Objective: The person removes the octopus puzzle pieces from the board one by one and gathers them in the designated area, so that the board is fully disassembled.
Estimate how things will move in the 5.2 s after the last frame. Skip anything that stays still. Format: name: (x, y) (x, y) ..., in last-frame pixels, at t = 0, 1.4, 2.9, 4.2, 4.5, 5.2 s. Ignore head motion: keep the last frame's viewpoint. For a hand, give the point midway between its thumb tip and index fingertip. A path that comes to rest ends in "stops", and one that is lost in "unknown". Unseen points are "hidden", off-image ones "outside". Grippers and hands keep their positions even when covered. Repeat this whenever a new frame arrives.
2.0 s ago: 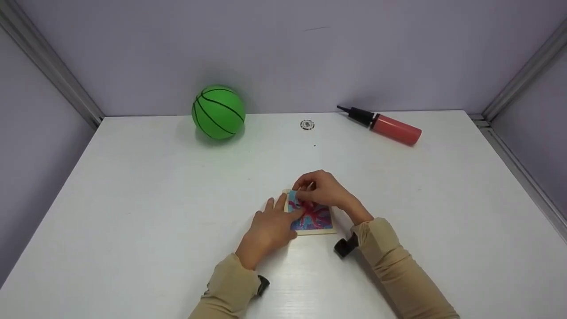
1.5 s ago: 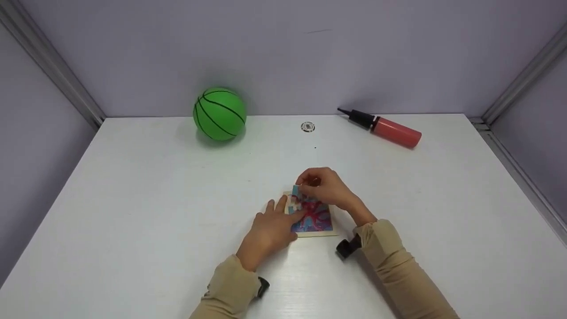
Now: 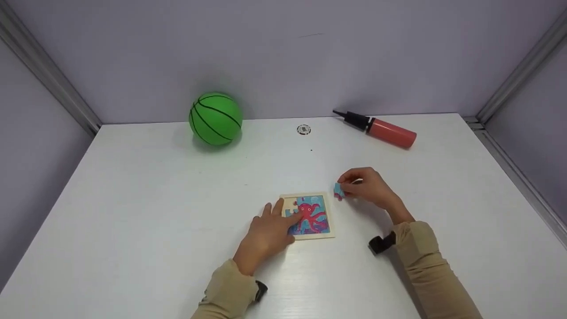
right hand: (339, 183) (339, 184) (308, 186) (300, 193) (300, 194) (298, 198)

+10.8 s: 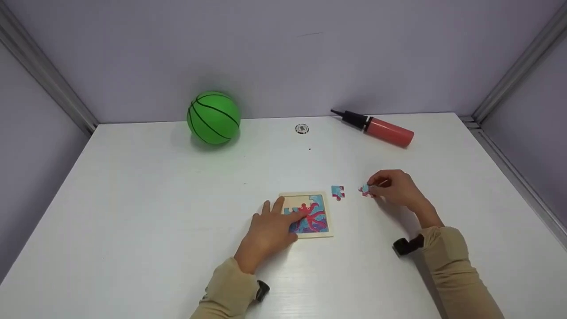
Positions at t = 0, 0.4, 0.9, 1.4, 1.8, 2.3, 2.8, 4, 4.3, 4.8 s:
right hand: (368, 186) (368, 186) (368, 183) (364, 180) (340, 176) (316, 182) (314, 187) (313, 194) stops

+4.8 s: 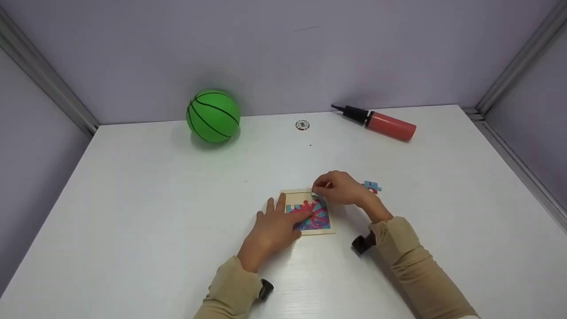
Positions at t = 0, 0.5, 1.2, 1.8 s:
light blue corner puzzle piece with red tentacle: (318, 197) (316, 194) (316, 191) (341, 188)
right hand: (314, 189) (311, 192) (312, 191) (341, 186)

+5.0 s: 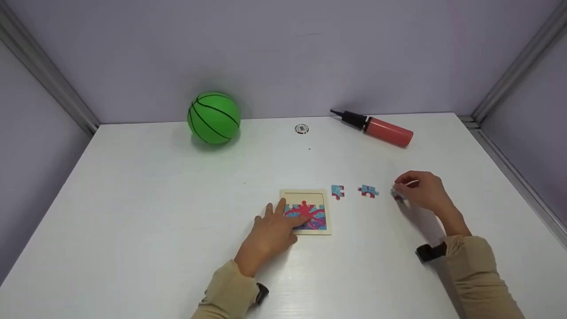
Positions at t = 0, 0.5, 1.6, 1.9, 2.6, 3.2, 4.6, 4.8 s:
left hand: (302, 224) (299, 235) (300, 236) (299, 236) (299, 237) (297, 234) stops
right hand: (394, 183) (365, 181) (291, 196) (289, 197) (287, 202) stops

